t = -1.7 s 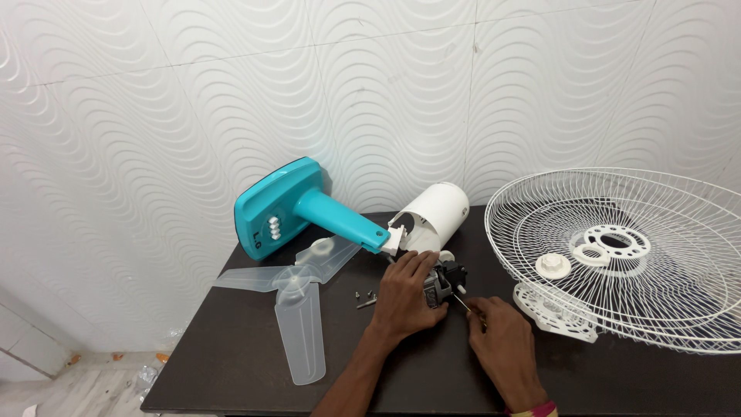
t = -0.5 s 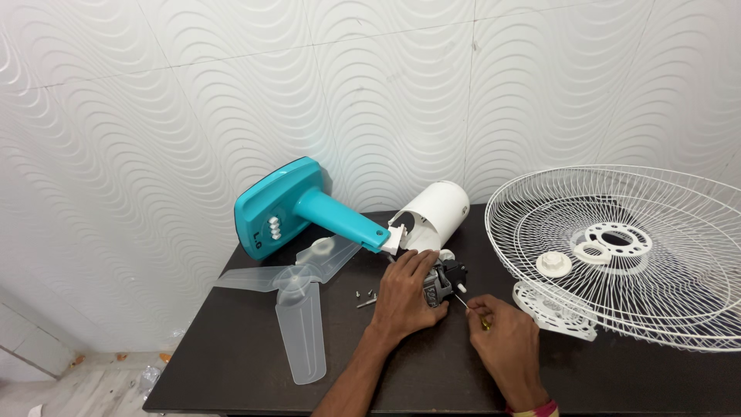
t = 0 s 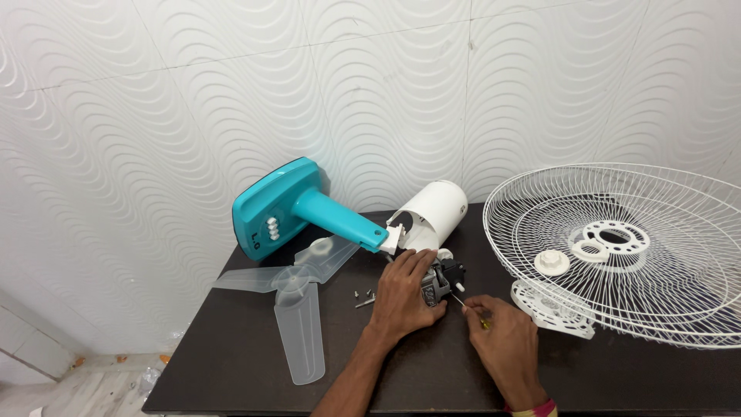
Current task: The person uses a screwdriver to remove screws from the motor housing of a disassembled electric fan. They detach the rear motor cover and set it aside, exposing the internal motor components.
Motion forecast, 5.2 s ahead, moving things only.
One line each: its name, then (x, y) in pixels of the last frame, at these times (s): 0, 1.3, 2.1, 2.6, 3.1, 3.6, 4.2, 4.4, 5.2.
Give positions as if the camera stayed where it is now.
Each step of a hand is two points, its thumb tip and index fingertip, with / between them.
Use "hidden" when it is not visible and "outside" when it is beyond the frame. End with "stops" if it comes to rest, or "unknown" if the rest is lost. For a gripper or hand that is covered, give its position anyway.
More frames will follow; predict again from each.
yellow-handled screwdriver: (472, 313) (475, 311) (476, 309) (475, 308) (476, 309) (473, 307) (471, 309) (473, 310) (465, 331)
right hand: (467, 308)/(471, 303) (468, 313)/(475, 307) (472, 304)/(478, 304) (469, 307)/(480, 304) (473, 312)/(480, 302) (471, 305)/(476, 300) (466, 314)/(471, 306) (476, 312)/(474, 303) (448, 288)/(457, 292)

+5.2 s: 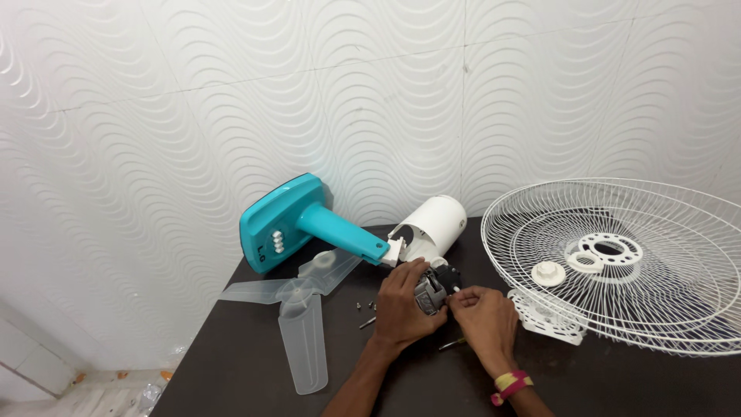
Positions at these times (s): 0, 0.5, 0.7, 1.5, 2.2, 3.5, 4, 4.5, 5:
left hand: (443, 304)/(427, 263) (443, 306)/(427, 263) (442, 307)/(428, 263) (444, 312)/(433, 267) (443, 315)/(438, 269) (441, 320)/(442, 270) stops
right hand: (448, 297)/(457, 301) (452, 301)/(459, 302) (452, 305)/(460, 303) (454, 320)/(457, 268) (457, 321)/(456, 272) stops

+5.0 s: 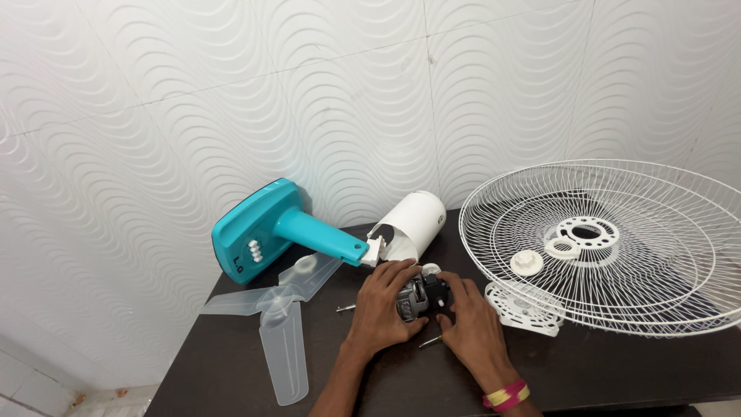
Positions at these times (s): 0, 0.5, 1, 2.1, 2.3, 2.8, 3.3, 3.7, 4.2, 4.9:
yellow-handled screwdriver: (445, 336) (445, 336) (445, 336) (445, 336) (445, 336) (445, 336) (445, 336) (445, 336) (455, 316) (450, 303)
grey and black fan motor: (413, 297) (413, 296) (413, 296) (414, 296) (414, 296) (412, 293) (394, 283) (400, 288) stops
left hand: (421, 322)/(419, 268) (420, 327)/(418, 264) (420, 324)/(416, 263) (421, 324)/(416, 266) (424, 322)/(424, 269) (436, 307)/(424, 269) (411, 289)/(399, 262) (420, 298)/(411, 268) (421, 312)/(421, 271) (420, 307)/(423, 271)
right hand: (439, 319)/(439, 272) (441, 315)/(446, 283) (442, 313)/(450, 285) (453, 315)/(452, 278) (450, 312)/(447, 280) (464, 305)/(462, 291) (469, 313)/(459, 284) (470, 314)/(465, 286) (471, 325)/(474, 316) (459, 305)/(462, 294)

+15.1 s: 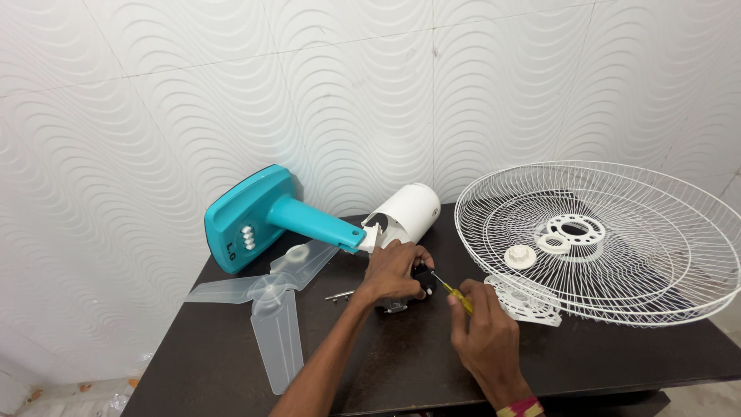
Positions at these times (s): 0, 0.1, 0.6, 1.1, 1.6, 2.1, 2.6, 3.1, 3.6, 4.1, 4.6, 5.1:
left hand: (420, 296)/(425, 270) (420, 297)/(424, 270) (420, 297)/(424, 270) (419, 296)/(424, 269) (419, 295)/(425, 269) (420, 295)/(425, 268) (421, 294)/(425, 268) (420, 294)/(424, 269) (421, 296)/(425, 270) (424, 302)/(426, 264) (416, 266)/(417, 257) (416, 269)/(420, 262)
right hand: (454, 297)/(463, 290) (457, 297)/(461, 293) (458, 309)/(448, 307) (461, 296)/(473, 288) (462, 301)/(460, 289) (461, 302)/(462, 291) (454, 295)/(473, 283) (465, 305)/(463, 290) (456, 295)/(461, 294) (467, 301)/(458, 287) (436, 296)/(449, 277) (429, 284)/(437, 267)

